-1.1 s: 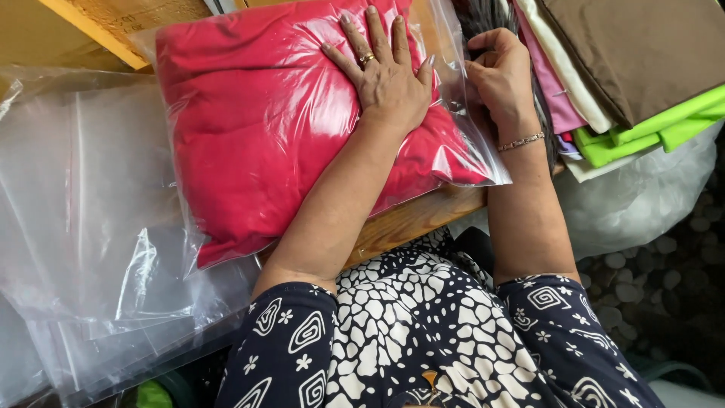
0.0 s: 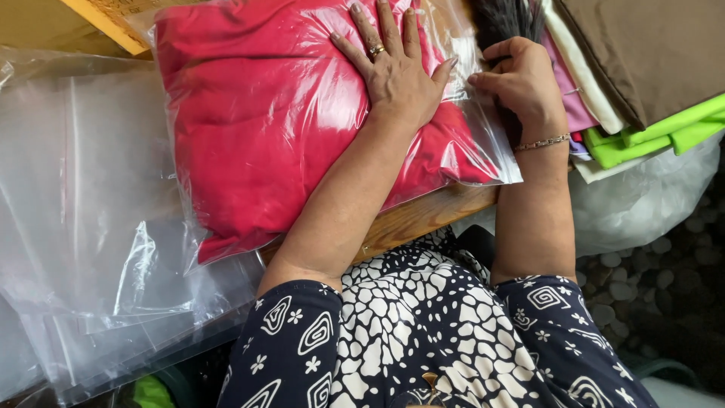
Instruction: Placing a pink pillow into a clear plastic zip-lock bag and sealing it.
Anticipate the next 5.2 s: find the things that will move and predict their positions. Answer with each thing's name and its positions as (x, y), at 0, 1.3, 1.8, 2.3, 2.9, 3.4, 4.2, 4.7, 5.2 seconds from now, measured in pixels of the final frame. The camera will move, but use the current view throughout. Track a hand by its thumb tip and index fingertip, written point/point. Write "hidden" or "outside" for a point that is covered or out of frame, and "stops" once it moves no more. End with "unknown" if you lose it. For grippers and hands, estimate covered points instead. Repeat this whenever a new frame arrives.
right hand: (467, 79)/(484, 59) (465, 25)/(474, 39) (464, 30)/(476, 39) (458, 20)/(469, 26) (456, 8)/(464, 11) (457, 21)/(477, 31) (465, 43)/(472, 50) (484, 58)/(491, 73) (474, 94)/(480, 94)

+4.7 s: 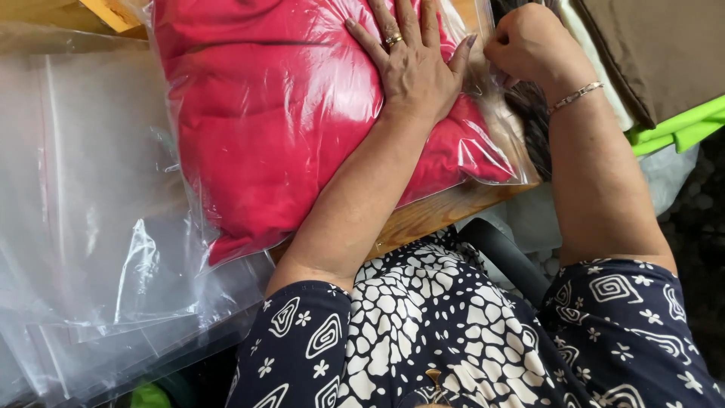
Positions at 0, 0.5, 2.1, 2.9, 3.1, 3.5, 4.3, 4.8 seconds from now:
pink pillow in clear zip-lock bag: (323, 107) (321, 104) (339, 118) (335, 110) (333, 105) (335, 103) (340, 132) (346, 127)
left hand: (470, 37)/outside (457, 46)/outside unknown
right hand: (496, 49)/(503, 65) (485, 85)/(490, 86) (368, 99)/(390, 11) (342, 94)/(360, 27) (343, 94)/(361, 26) (344, 94)/(360, 27) (334, 47)/outside (520, 96)/(558, 87)

